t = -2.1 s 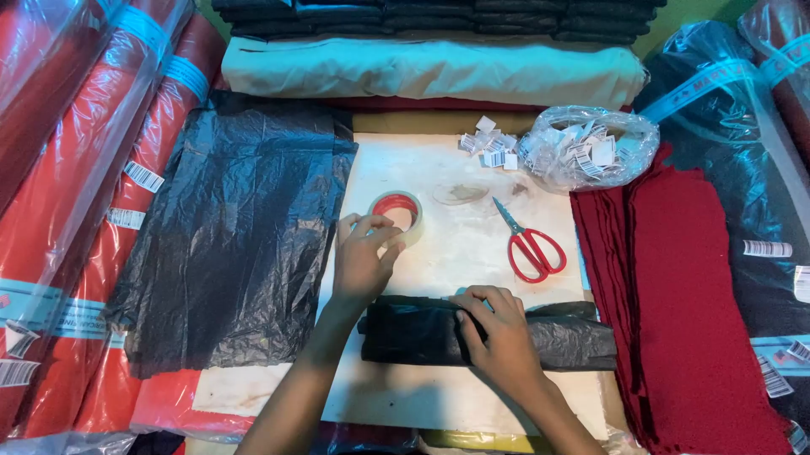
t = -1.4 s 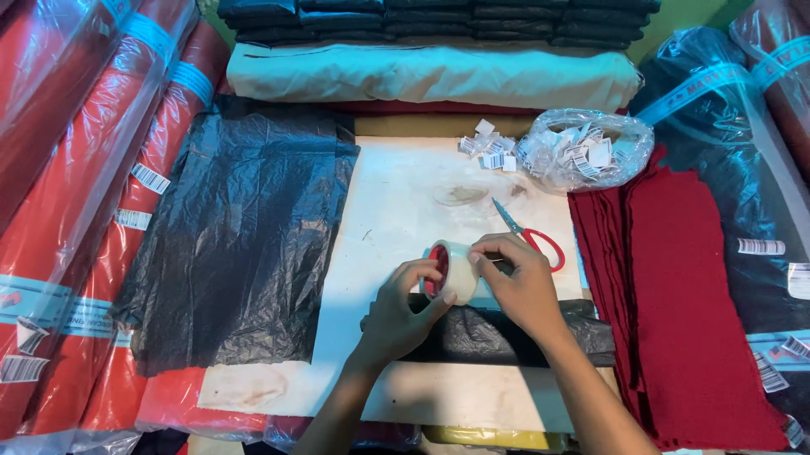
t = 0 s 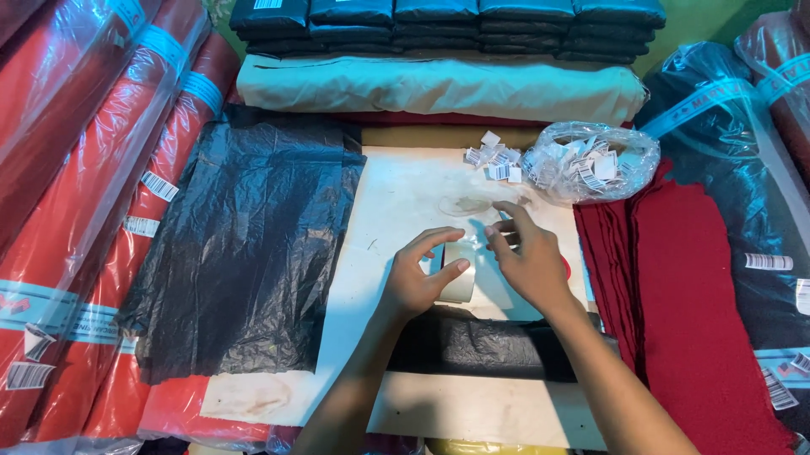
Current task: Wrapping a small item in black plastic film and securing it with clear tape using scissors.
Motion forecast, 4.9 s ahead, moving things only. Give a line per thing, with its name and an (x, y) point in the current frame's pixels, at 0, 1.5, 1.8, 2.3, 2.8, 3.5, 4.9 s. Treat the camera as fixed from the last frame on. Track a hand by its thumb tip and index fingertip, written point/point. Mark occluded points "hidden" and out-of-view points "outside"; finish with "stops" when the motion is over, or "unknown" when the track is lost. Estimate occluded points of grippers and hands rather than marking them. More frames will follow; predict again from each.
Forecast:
clear tape roll with red core: (453, 272) (454, 278) (453, 279) (452, 277) (452, 269) (388, 245) (388, 245)
red-handled scissors: (563, 264) (506, 258) (510, 259) (513, 256) (534, 259) stops
left hand: (469, 263)/(463, 235) (465, 274)/(463, 241) (464, 277)/(462, 243) (464, 269)/(455, 226) (463, 268)/(446, 227) (434, 266)/(436, 241) (446, 323)/(446, 322)
right hand: (492, 232)/(494, 207) (508, 283)/(495, 244) (510, 284)/(499, 245) (519, 276)/(509, 242) (543, 268)/(543, 250) (484, 278)/(471, 257) (478, 301)/(464, 298)

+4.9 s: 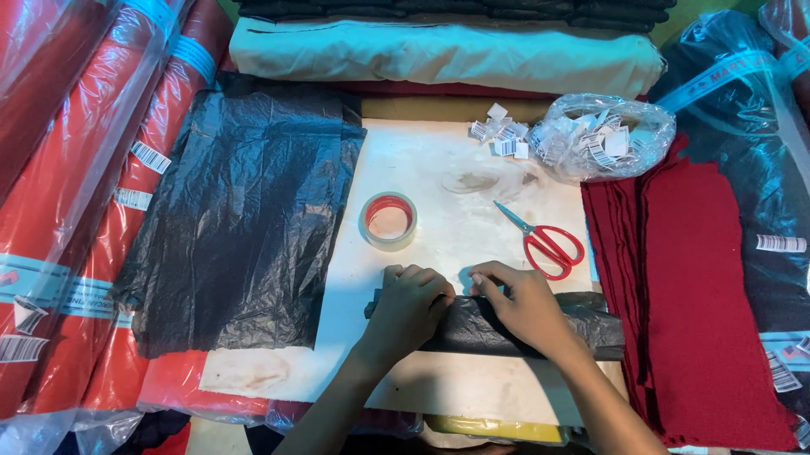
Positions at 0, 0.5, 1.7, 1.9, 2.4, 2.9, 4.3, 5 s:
left hand: (447, 301)/(447, 300) (460, 308)/(456, 303) (466, 350)/(454, 314) (466, 350)/(454, 312) (465, 349)/(451, 317) (466, 350)/(446, 322) (465, 346)/(451, 312) (467, 351)/(452, 313)
right hand: (480, 279)/(466, 276) (482, 282)/(467, 280) (471, 307)/(459, 303) (466, 309)/(454, 306) (470, 304)/(459, 301) (470, 295)/(465, 296) (481, 335)/(461, 302) (472, 319)/(468, 296)

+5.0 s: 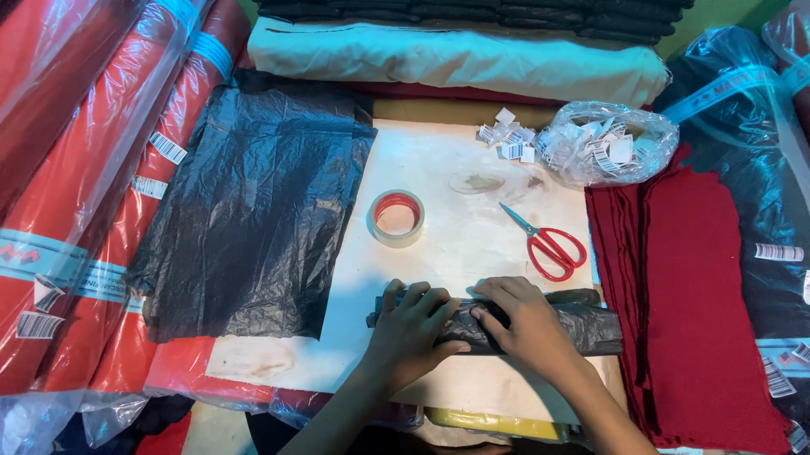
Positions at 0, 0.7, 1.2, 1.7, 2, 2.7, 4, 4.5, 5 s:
left hand: (470, 345)/(456, 308) (467, 320)/(455, 306) (440, 329)/(444, 300) (475, 357)/(475, 303) (474, 355)/(459, 290) (465, 351)/(437, 293) (467, 353)/(437, 289) (496, 376)/(484, 304) (493, 358)/(505, 305)
right hand: (475, 314)/(472, 293) (508, 330)/(504, 301) (531, 341)/(535, 309) (506, 361)/(530, 309) (502, 361)/(530, 309) (513, 362)/(541, 316) (497, 358)/(528, 306) (499, 359)/(524, 307) (544, 330)/(554, 292)

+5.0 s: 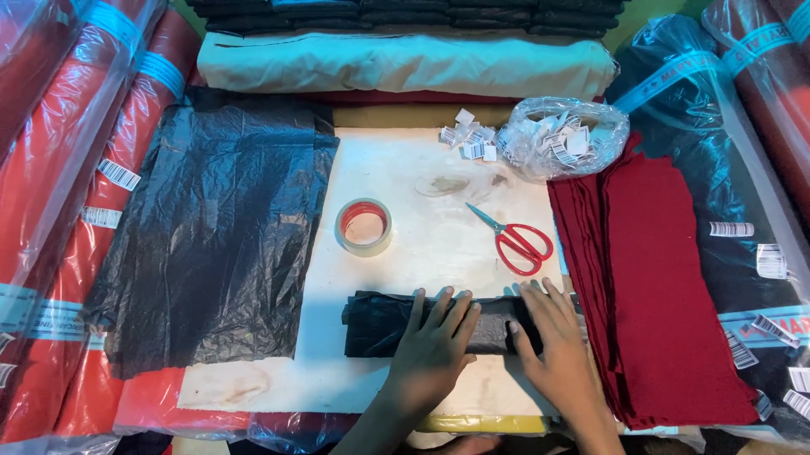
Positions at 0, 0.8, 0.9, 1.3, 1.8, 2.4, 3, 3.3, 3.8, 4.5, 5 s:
clear tape roll with red core: (363, 226) (367, 226) (381, 237) (437, 271) (438, 270) (439, 263) (443, 259) (445, 259) (445, 256) (447, 266) (447, 267)
black plastic-wrapped package: (464, 325) (447, 330) stops
left hand: (470, 358)/(476, 305) (384, 252)/(367, 198) (396, 260)/(378, 203) (454, 299)/(437, 244) (450, 300)/(435, 239) (451, 285)/(441, 225) (460, 283)/(439, 222) (454, 271)/(435, 228) (457, 257)/(441, 225) (459, 257)/(428, 229) (461, 256)/(428, 232)
right hand: (516, 326)/(522, 287) (524, 325)/(522, 301) (541, 318)/(538, 299) (464, 286)/(461, 255) (464, 281)/(464, 275) (454, 290)/(469, 287) (463, 270)/(460, 263) (460, 266)/(454, 262) (467, 236)/(464, 230) (465, 232)/(463, 233) (463, 220)/(467, 225)

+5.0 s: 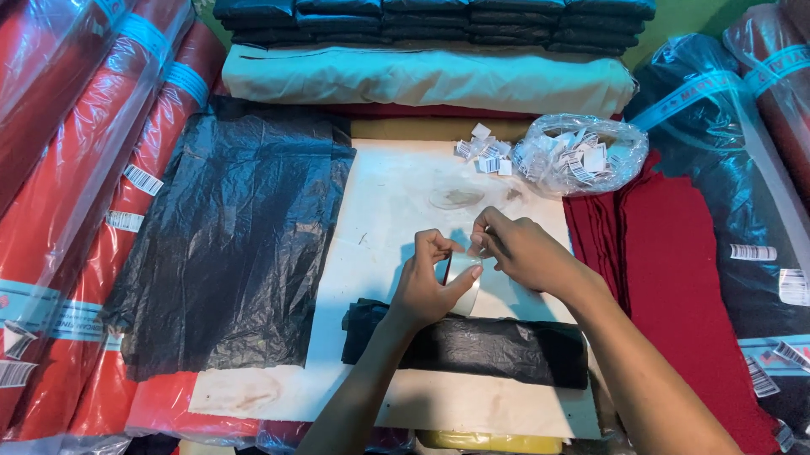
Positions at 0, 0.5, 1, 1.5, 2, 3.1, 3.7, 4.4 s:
clear tape roll with red core: (463, 282) (464, 283) (465, 281) (463, 284) (462, 287) (461, 286) (462, 288) (394, 243)
red-handled scissors: (539, 253) (539, 253) (524, 248) (529, 263) (552, 271) (533, 270) (541, 263) (535, 254)
left hand: (477, 271)/(445, 246) (485, 278)/(468, 243) (484, 278)/(468, 239) (474, 265)/(473, 240) (478, 278)/(476, 244) (477, 285)/(475, 246) (476, 280)/(462, 230) (463, 253)/(468, 224)
right hand: (480, 235)/(484, 240) (475, 239)/(472, 239) (522, 251)/(520, 237) (526, 278)/(538, 254) (534, 307)/(537, 249) (528, 298)/(514, 263) (547, 275)/(537, 250) (514, 273)/(509, 244)

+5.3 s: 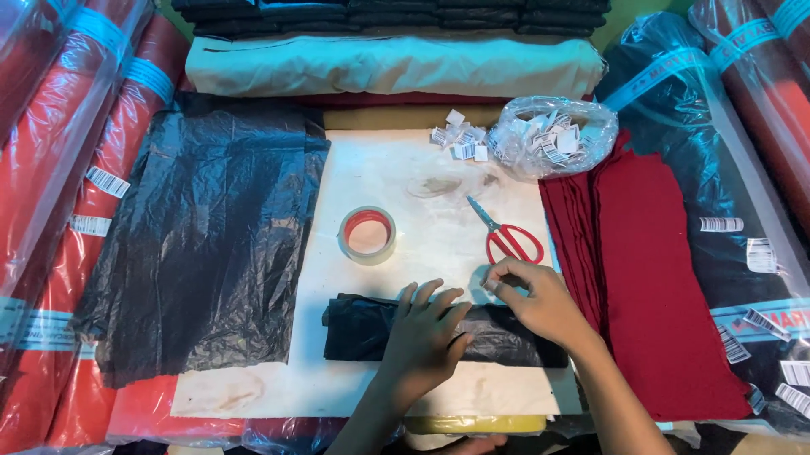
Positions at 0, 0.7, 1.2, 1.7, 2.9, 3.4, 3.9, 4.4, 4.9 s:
black plastic-wrapped package: (447, 331) (447, 330) (447, 331) (447, 331) (446, 334) (447, 336) (461, 319) (450, 317) (451, 323)
left hand: (469, 334)/(468, 306) (474, 362)/(468, 318) (473, 359)/(473, 320) (472, 359)/(470, 327) (469, 323)/(465, 301) (488, 313)/(477, 313) (451, 271)/(451, 262) (441, 257)/(441, 262) (439, 258)/(444, 257)
right hand: (491, 283)/(491, 288) (484, 299)/(487, 305) (482, 304)/(494, 305) (478, 306)/(481, 309) (529, 329)/(523, 301) (501, 376)/(487, 363) (488, 272)/(478, 264) (466, 260)/(460, 261) (457, 259)/(454, 267)

